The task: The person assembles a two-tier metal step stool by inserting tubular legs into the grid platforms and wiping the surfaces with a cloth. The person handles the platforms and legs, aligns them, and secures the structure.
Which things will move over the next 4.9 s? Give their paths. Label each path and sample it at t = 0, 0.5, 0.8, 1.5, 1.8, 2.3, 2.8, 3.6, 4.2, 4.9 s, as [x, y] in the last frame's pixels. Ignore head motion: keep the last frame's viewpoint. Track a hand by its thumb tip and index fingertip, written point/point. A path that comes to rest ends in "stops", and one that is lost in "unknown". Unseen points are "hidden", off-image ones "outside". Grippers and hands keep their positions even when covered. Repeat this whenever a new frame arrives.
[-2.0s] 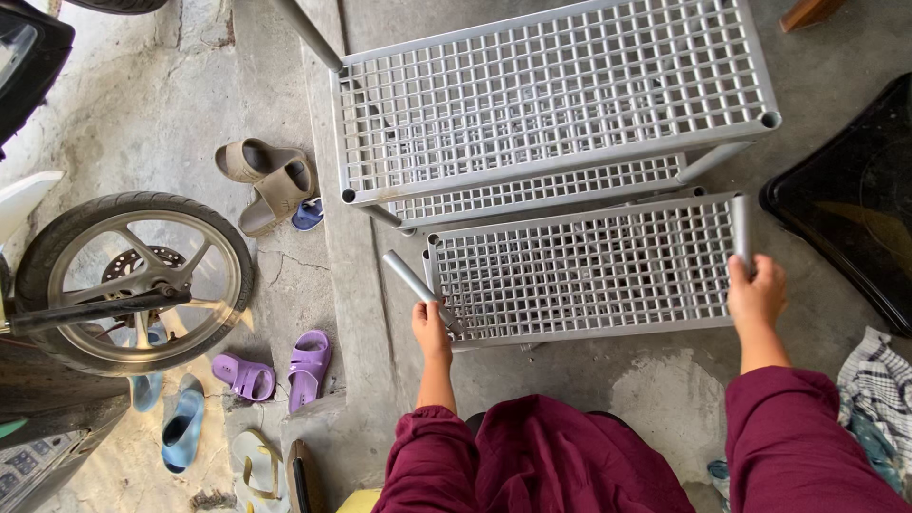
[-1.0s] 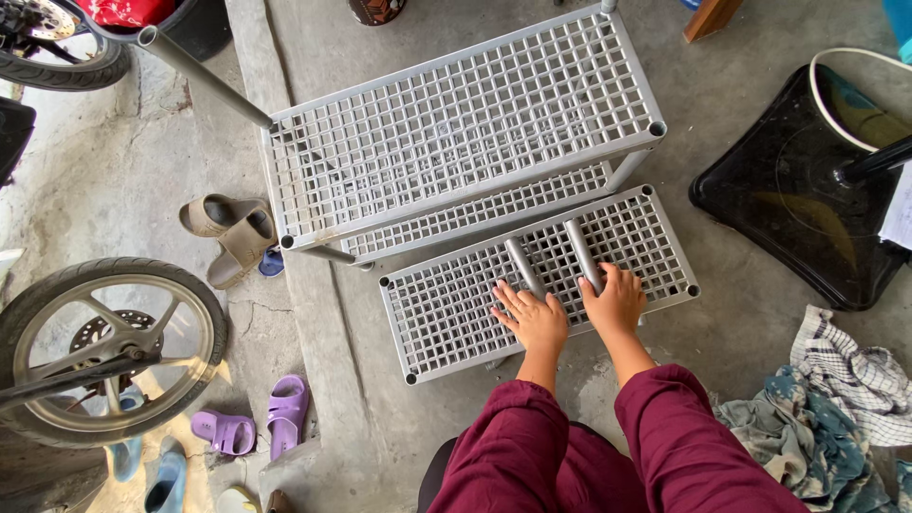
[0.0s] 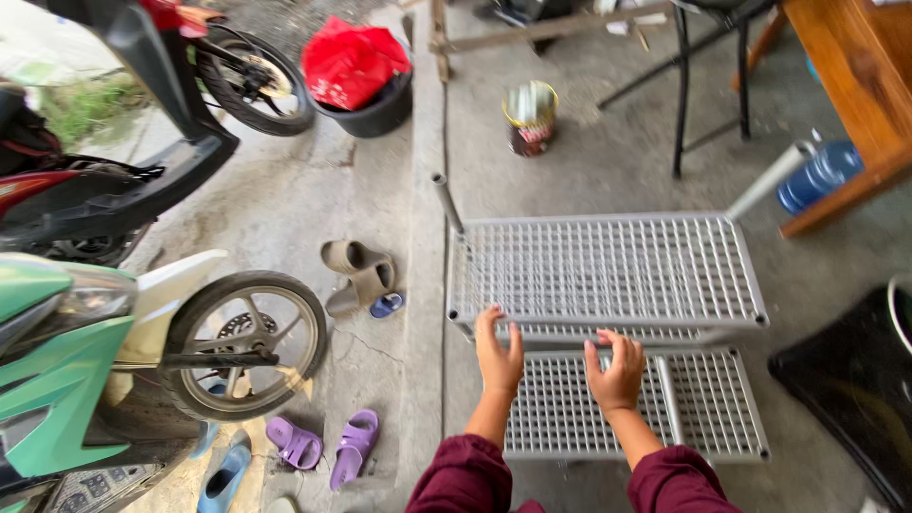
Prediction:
grey tubular leg: [449, 205] [452, 197] [451, 189] [445, 178] [423, 99] [708, 363] [682, 376] [709, 393] stops
grey tubular leg: [768, 181] [768, 181] [768, 181] [768, 181] [768, 181] [768, 181] [768, 181] [768, 181] [787, 182] [897, 113]
left hand: [513, 327]/[501, 313] [491, 235]/[461, 208] [488, 236]/[452, 202] [484, 238]/[451, 205] [486, 241]/[452, 207] [489, 248]/[484, 223] [663, 434]/[659, 389] [761, 301]/[757, 277] [776, 313]/[736, 230] [784, 306]/[736, 222]
right hand: [589, 345]/[601, 334] [441, 197]/[454, 169] [431, 179]/[443, 190] [434, 173]/[443, 186] [405, 119]/[423, 128] [711, 349]/[736, 338] [654, 396]/[660, 379] [809, 325]/[808, 319] [776, 144]/[790, 167] outside

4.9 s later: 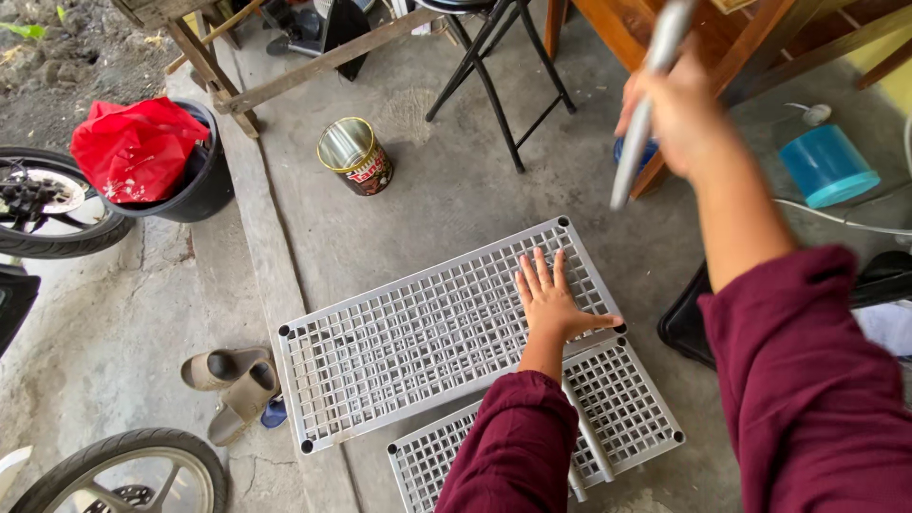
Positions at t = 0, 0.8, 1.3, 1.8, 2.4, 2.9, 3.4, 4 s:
grey tubular leg: [648, 103] [629, 411] [597, 419] [586, 404] stops
grey grid platform: [449, 333] [449, 333] [449, 333] [449, 333] [458, 311] [439, 313] [428, 314] [394, 312]
left hand: [619, 326]/[554, 247] [622, 478]/[608, 433] outside/[570, 476] [362, 466]/[323, 468] [336, 398]/[335, 399] [323, 394]/[322, 402] [313, 388]/[320, 394] [315, 388]/[313, 396]
right hand: [642, 84]/[655, 57] [627, 417]/[634, 391] [604, 459]/[597, 426] [454, 453]/[455, 429] [348, 386]/[346, 384] [340, 393]/[339, 391] [330, 399]/[330, 394] [303, 394]/[301, 392]

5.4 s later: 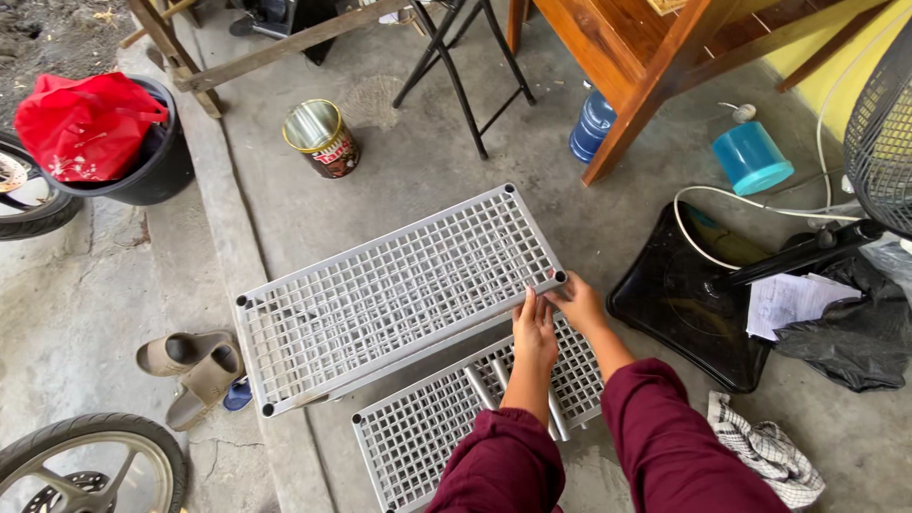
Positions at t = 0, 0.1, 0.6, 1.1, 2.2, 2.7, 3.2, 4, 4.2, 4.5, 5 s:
grey grid platform: [399, 299] [399, 295] [409, 297] [406, 282] [400, 286] [410, 282] [416, 294] [412, 286] [394, 273] [421, 277] [421, 277]
left hand: [527, 292]/[527, 287] [535, 280]/[533, 276] [542, 277]/[542, 276] [556, 296]/[537, 281] [512, 299]/[486, 274] [453, 297]/[432, 286] [443, 297]/[427, 287] [446, 306]/[433, 293] [450, 328]/[436, 309] [440, 357]/[422, 326] [465, 312]/[444, 288]
right hand: [546, 292]/[552, 271] [551, 289]/[553, 272] [561, 288]/[562, 279] [558, 240]/[551, 231] [494, 188]/[496, 185] [495, 175]/[518, 200] [516, 179]/[517, 195] [537, 255]/[551, 240] [525, 245]/[540, 224] [528, 300]/[553, 280] [567, 288]/[578, 271]

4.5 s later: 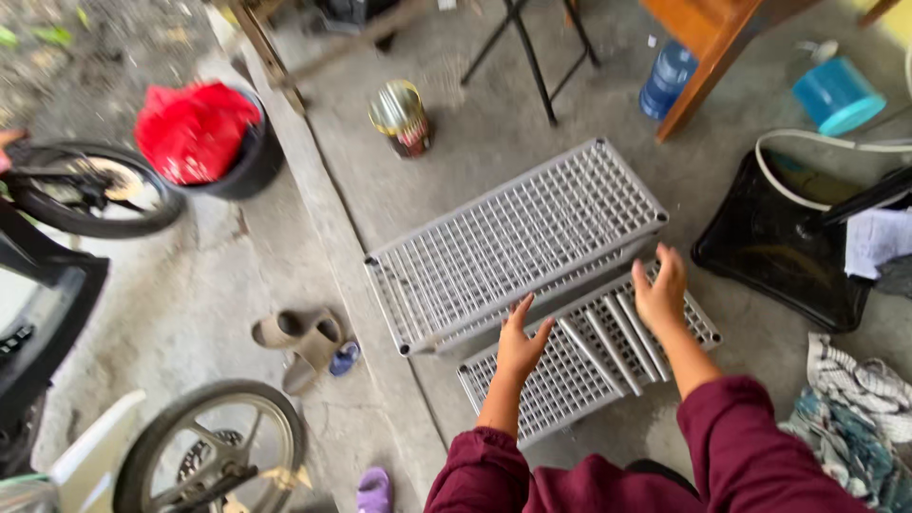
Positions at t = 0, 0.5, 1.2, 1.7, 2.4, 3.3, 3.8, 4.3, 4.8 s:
grey grid platform: [513, 247] [513, 247] [513, 247] [519, 258] [545, 148] [570, 194] [602, 236] [603, 352] [597, 370]
left hand: [553, 320]/[530, 293] [568, 279]/[545, 258] [632, 178]/[609, 166] [645, 173]/[619, 182] [664, 150]/[646, 133] [720, 221]/[717, 213] [425, 281]/[353, 278] [463, 410]/[460, 424] [495, 430]/[461, 423]
right hand: [634, 262]/[661, 240] [672, 249]/[683, 232] [614, 184]/[599, 156] [603, 181]/[593, 167] [588, 180]/[582, 170] [720, 229]/[705, 217] [818, 222]/[792, 230] [725, 281]/[721, 276] [681, 336]/[708, 291]

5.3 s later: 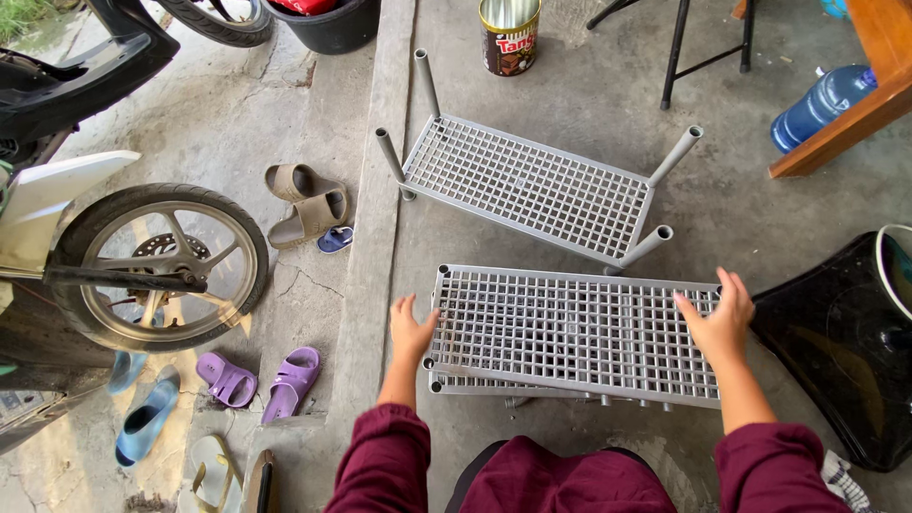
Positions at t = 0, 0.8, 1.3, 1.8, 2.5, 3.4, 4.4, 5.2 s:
grey grid platform: [527, 190] [546, 208] [545, 205] [552, 202] stops
grey tubular leg: [392, 157] [410, 220] [417, 219] [416, 223] [428, 212] [407, 130] [517, 309] [514, 291]
grey tubular leg: [429, 84] [429, 84] [429, 84] [429, 84] [429, 84] [429, 84] [429, 84] [432, 129]
grey tubular leg: [644, 248] [697, 245] [702, 237] stops
left hand: [436, 313]/[411, 295] [427, 216]/[421, 210] [430, 231]/[419, 223] [435, 235]/[418, 227] [445, 236]/[436, 238] [445, 233]/[427, 217] [498, 219]/[470, 191] [484, 181]/[448, 156]
right hand: [677, 300]/[724, 268] [708, 241]/[715, 231] [707, 231]/[717, 227] [692, 205]/[728, 188] [402, 210]/[421, 214] [385, 112]/[399, 130] [501, 309]/[519, 281] [411, 124]/[425, 120]

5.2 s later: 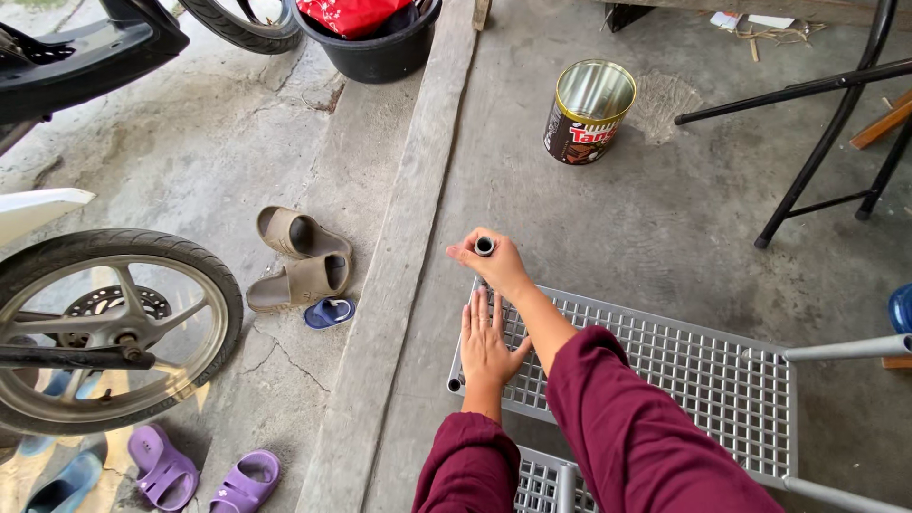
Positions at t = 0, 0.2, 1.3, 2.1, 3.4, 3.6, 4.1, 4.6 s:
grey tubular leg: [482, 261] [486, 259] [482, 271] outside outside stops
left hand: [535, 334]/[492, 288] [537, 331]/[493, 287] [535, 330]/[490, 283] [526, 329]/[485, 281] outside/[800, 447] [794, 503]/[798, 443] [795, 502]/[801, 443] [789, 498]/[788, 440]
right hand: [455, 252]/[473, 246] [457, 251]/[478, 261] [457, 268]/[479, 268] [617, 503]/[645, 464] [842, 481]/[851, 503] [845, 487]/[860, 512] [861, 464]/[847, 482] [887, 468]/[899, 499]

